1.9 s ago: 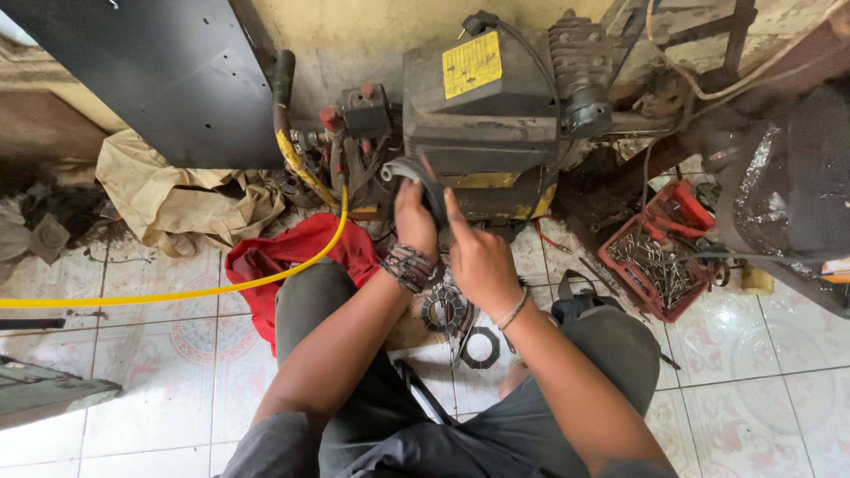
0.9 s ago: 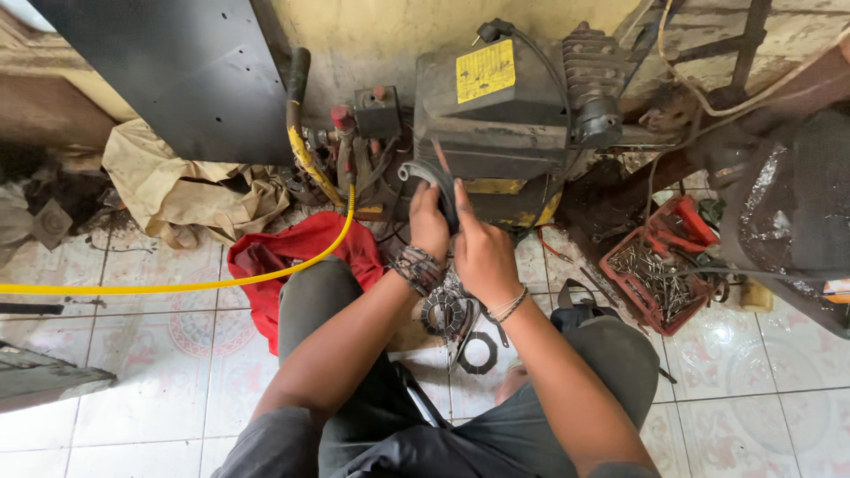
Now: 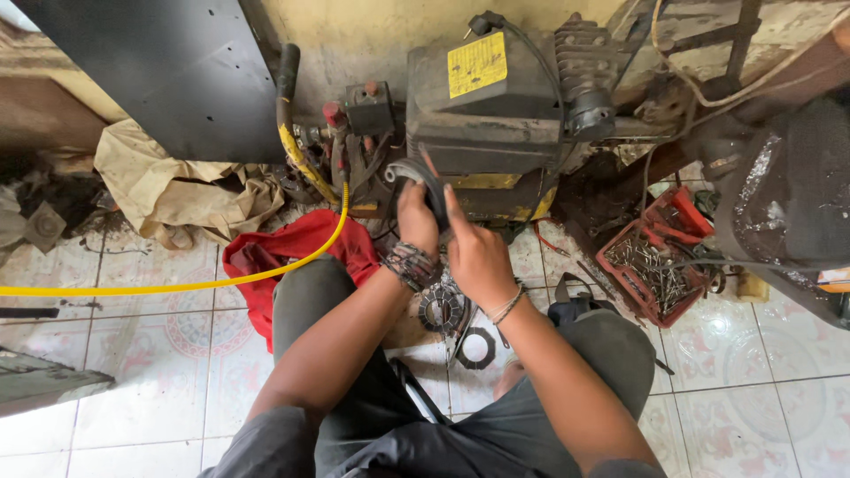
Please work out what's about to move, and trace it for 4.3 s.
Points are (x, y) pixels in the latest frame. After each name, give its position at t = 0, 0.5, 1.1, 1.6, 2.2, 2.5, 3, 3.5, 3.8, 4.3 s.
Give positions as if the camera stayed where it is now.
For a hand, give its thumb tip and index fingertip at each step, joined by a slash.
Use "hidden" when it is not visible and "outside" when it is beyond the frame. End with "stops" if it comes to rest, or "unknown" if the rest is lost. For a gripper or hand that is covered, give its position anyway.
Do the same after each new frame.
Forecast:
curved gray brake shoe: (428, 182) (410, 173) (440, 184) (427, 179) (437, 184) (423, 176) (432, 182) (421, 178) (437, 183) (409, 174)
long rusty flat metal file: (438, 178) (435, 196) (446, 167) (442, 180) (445, 173) (441, 185) (441, 172) (437, 187) (443, 172) (430, 195)
left hand: (426, 185)/(433, 178) (403, 171)/(404, 160) (439, 188)/(443, 177) (422, 175)/(425, 162) (436, 185)/(440, 175) (417, 176)/(427, 165) (432, 179)/(433, 167) (410, 174)/(413, 162) (431, 179)/(434, 170) (396, 164)/(398, 157)

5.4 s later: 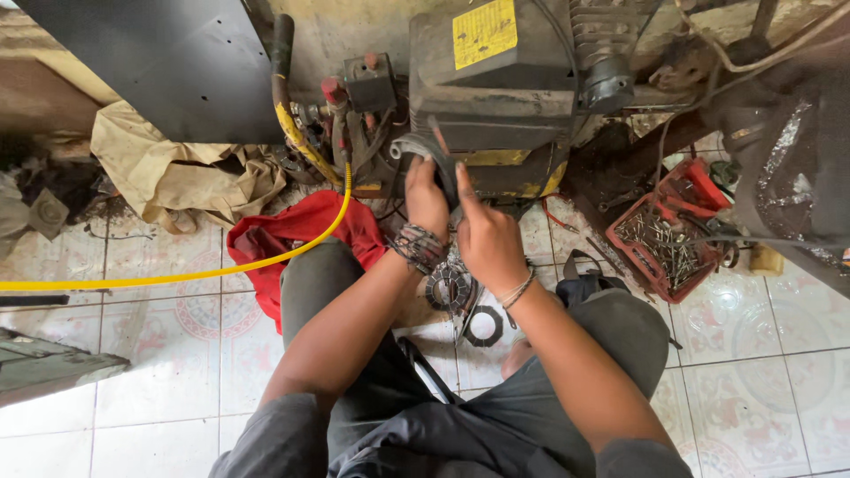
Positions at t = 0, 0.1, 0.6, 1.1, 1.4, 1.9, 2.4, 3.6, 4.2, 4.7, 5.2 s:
curved gray brake shoe: (438, 159) (418, 154) (446, 165) (442, 161) (444, 163) (437, 160) (420, 150) (428, 152) (422, 156) (412, 153) (431, 155)
long rusty flat metal file: (449, 155) (442, 173) (451, 150) (451, 153) (452, 150) (450, 159) (444, 174) (444, 156) (442, 169) (434, 170) (441, 152)
left hand: (430, 167)/(431, 152) (405, 152)/(403, 144) (445, 165)/(443, 152) (441, 163)/(442, 151) (446, 170)/(449, 159) (434, 160)/(435, 148) (412, 149)/(418, 134) (421, 146)/(421, 136) (409, 153)/(417, 142) (404, 142)/(419, 132) (423, 155)/(428, 143)

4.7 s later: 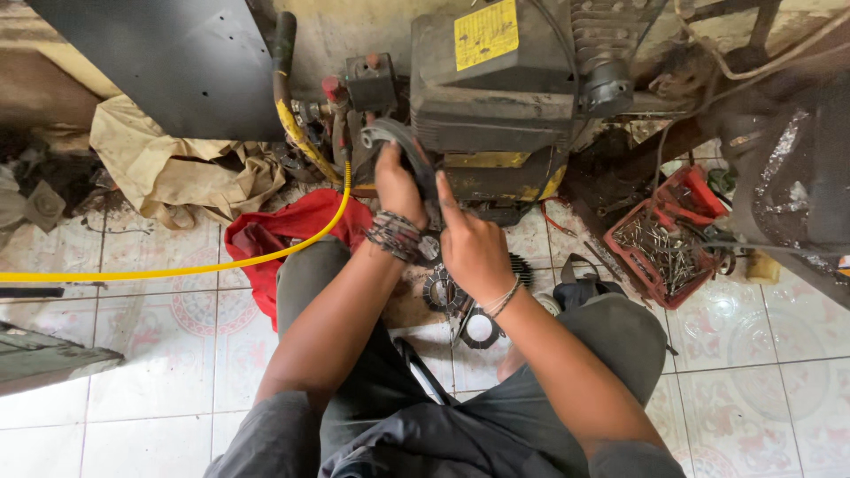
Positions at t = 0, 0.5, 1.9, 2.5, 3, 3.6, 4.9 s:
curved gray brake shoe: (410, 151) (430, 154) (406, 149) (433, 160) (400, 150) (438, 165) (452, 135)
long rusty flat metal file: (432, 169) (440, 151) (432, 174) (442, 152) (429, 179) (448, 149) (531, 181)
left hand: (403, 140)/(417, 131) (422, 154)/(426, 142) (389, 133)/(410, 128) (421, 154)/(435, 158) (389, 134)/(401, 135) (430, 166)/(439, 155) (454, 153)/(452, 164)
right hand: (452, 222)/(439, 173) (461, 212)/(448, 159) (456, 229)/(440, 182) (460, 208)/(450, 162) (455, 232)/(437, 186) (465, 208)/(456, 155) (533, 194)/(528, 152)

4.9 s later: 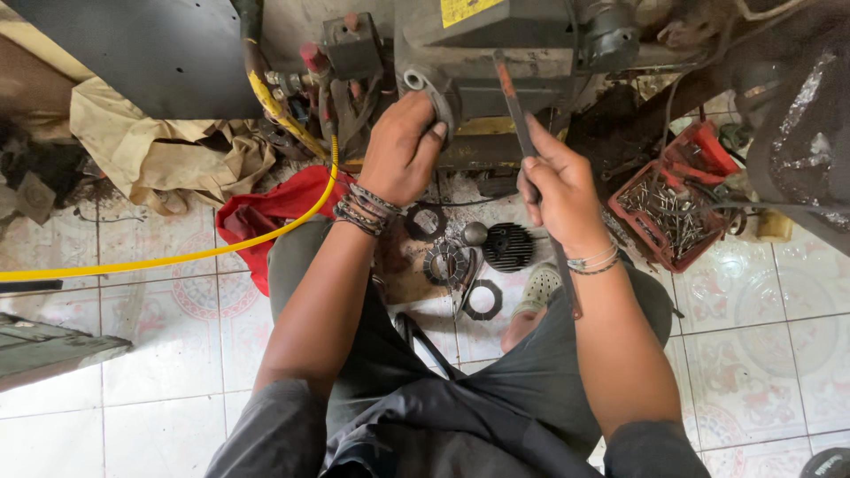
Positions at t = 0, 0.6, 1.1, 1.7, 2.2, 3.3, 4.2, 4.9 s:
curved gray brake shoe: (440, 101) (473, 128) (464, 108) (422, 120) (419, 114) (418, 120) stops
long rusty flat metal file: (527, 149) (513, 152) (505, 156) (456, 145) (442, 143) (435, 140) (434, 125) (431, 127)
left hand: (442, 121)/(441, 133) (463, 153)/(458, 148) (465, 132)/(476, 130) (409, 107)/(424, 104) (404, 97)/(422, 86) (412, 134)/(416, 107) (426, 137)/(437, 122) (421, 137)/(433, 116)
right hand: (529, 163)/(523, 117) (510, 168)/(508, 118) (503, 175)/(503, 127) (481, 198)/(466, 143) (473, 205)/(449, 147) (464, 201)/(444, 147) (459, 194)/(441, 134) (458, 193)/(440, 136)

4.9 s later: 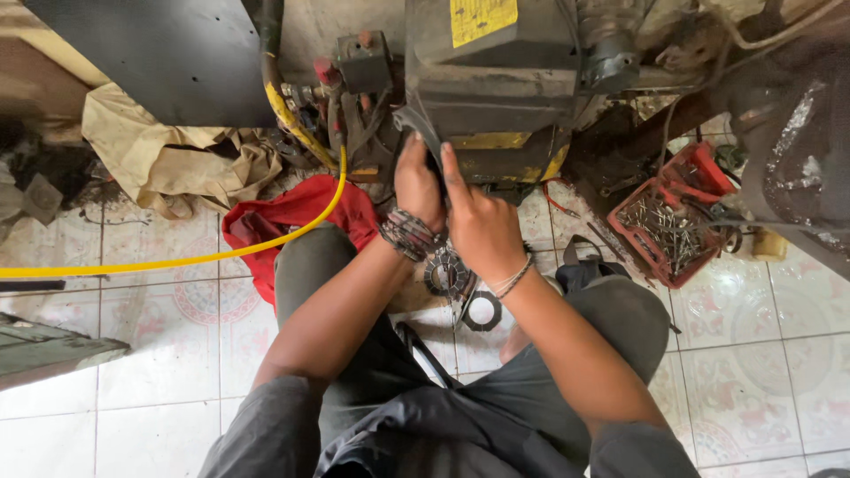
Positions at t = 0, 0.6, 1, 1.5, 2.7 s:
curved gray brake shoe: (426, 133) (408, 123) (420, 127) (411, 125) (404, 123)
long rusty flat metal file: (437, 137) (429, 154) (431, 140) (432, 154) (430, 160)
left hand: (426, 146)/(438, 127) (417, 133)/(432, 119) (414, 135)/(431, 119) (411, 126)/(428, 109) (400, 129)/(420, 106)
right hand: (461, 201)/(446, 146) (459, 208)/(438, 162) (457, 196)/(441, 148) (457, 207)/(438, 163) (458, 210)/(436, 164)

